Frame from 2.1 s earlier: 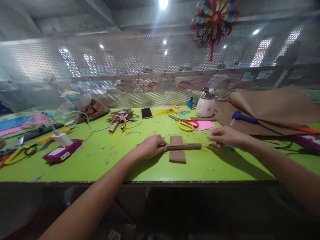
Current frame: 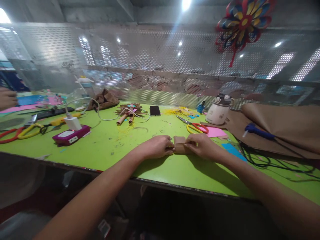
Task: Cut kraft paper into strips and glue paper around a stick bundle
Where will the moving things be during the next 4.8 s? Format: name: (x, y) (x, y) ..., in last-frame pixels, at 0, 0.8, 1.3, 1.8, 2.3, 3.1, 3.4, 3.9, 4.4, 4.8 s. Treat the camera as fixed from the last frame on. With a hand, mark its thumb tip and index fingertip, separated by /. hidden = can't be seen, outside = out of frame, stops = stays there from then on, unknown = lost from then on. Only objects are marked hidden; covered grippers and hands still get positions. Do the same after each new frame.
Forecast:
brown paper stick bundle with fringed end: (173, 149) (175, 150) (176, 150) (176, 150) (176, 150) (176, 147) (176, 146) (175, 144) stops
left hand: (173, 152)/(171, 154) (181, 152)/(181, 149) (183, 152)/(178, 151) (181, 152)/(178, 152) (181, 152)/(179, 152) (181, 148)/(177, 150) (181, 145)/(178, 147) (176, 146)/(175, 146) stops
right hand: (187, 145)/(187, 148) (186, 145)/(186, 149) (185, 152)/(188, 155) (185, 152)/(190, 155) (185, 151)/(189, 153) (187, 147)/(186, 149) (186, 150)/(185, 152) (186, 146)/(183, 147) (188, 145)/(187, 147) (188, 144)/(187, 147)

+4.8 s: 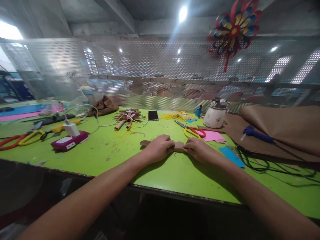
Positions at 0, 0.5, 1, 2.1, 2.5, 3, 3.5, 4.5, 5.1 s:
brown paper stick bundle with fringed end: (173, 147) (172, 146) (172, 145) (172, 146) (172, 147) (173, 146) (173, 148) (178, 125) (179, 126)
small kraft paper strip: (178, 147) (178, 147) (178, 146) (178, 149) (178, 149) (179, 148) (177, 149) (181, 129) (182, 132)
left hand: (173, 149)/(173, 149) (174, 148)/(173, 147) (173, 148)/(172, 146) (174, 149)/(173, 147) (172, 149)/(172, 150) (174, 150)/(174, 149) (174, 150)/(171, 151) (184, 132)/(187, 134) (186, 132)/(191, 132)
right hand: (184, 149)/(184, 152) (185, 151)/(185, 152) (184, 148)/(183, 150) (186, 149)/(181, 150) (184, 153)/(180, 152) (187, 153)/(181, 153) (181, 153)/(180, 153) (185, 136)/(185, 144) (188, 139)/(188, 152)

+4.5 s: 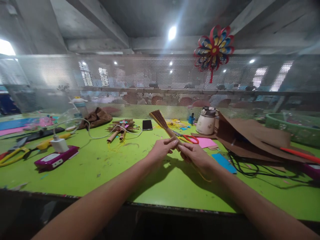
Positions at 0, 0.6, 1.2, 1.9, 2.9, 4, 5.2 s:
brown paper stick bundle with fringed end: (171, 135) (171, 137) (164, 135) (150, 127) (170, 141) (174, 144) (175, 142)
small kraft paper strip: (174, 139) (175, 142) (167, 138) (154, 129) (171, 143) (174, 145) (175, 143)
left hand: (178, 142)/(180, 143) (178, 143)/(183, 142) (167, 134)/(171, 135) (151, 127)/(155, 126) (175, 140)/(175, 142) (176, 144)/(178, 144) (178, 141)/(179, 141)
right hand: (178, 146)/(179, 153) (181, 149)/(182, 163) (175, 155)/(174, 160) (177, 156)/(178, 166) (174, 151)/(175, 156) (176, 155)/(174, 161) (177, 151)/(183, 160)

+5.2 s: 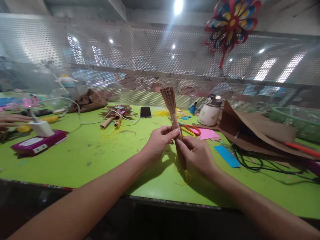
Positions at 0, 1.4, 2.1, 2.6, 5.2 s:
brown paper stick bundle with fringed end: (177, 131) (164, 125) (151, 114) (146, 111) (158, 115)
small kraft paper strip: (177, 133) (164, 126) (152, 116) (146, 111) (159, 117)
left hand: (181, 131)/(181, 131) (168, 124)/(166, 124) (154, 113)/(152, 113) (146, 110)/(146, 108) (160, 118)/(160, 114)
right hand: (178, 141)/(184, 152) (174, 141)/(176, 153) (196, 121)/(199, 121) (206, 119)/(207, 119) (249, 120)/(252, 118)

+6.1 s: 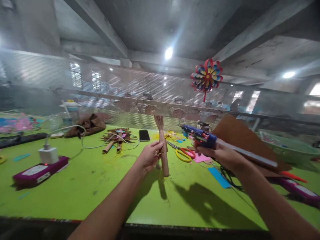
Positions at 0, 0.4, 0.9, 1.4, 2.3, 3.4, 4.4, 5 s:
brown paper stick bundle with fringed end: (163, 146) (161, 145) (160, 148) (162, 155) (165, 154) stops
small kraft paper strip: (163, 146) (162, 146) (160, 147) (162, 156) (165, 157) stops
blue hot glue gun: (200, 136) (188, 147) (190, 144) (190, 149) stops
left hand: (166, 143)/(165, 142) (165, 143)/(164, 142) (164, 146)/(163, 144) (166, 155)/(165, 154) stops
right hand: (198, 150)/(194, 146) (186, 155)/(183, 158) (190, 147)/(189, 158) (191, 153)/(192, 166) (191, 156)/(196, 169) (190, 155)/(198, 168) (190, 156)/(196, 166) (189, 157)/(196, 166)

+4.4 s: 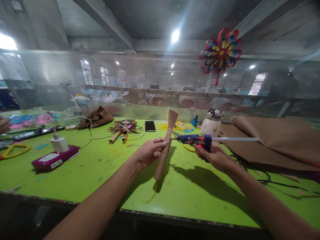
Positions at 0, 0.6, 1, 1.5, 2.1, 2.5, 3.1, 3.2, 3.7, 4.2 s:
blue hot glue gun: (195, 139) (195, 140) (195, 142) (195, 142) (195, 144) stops
right hand: (194, 146)/(202, 156) (193, 147)/(202, 157) (194, 148)/(203, 158) (194, 149)/(202, 158) (194, 152)/(201, 160) (193, 154)/(198, 160) stops

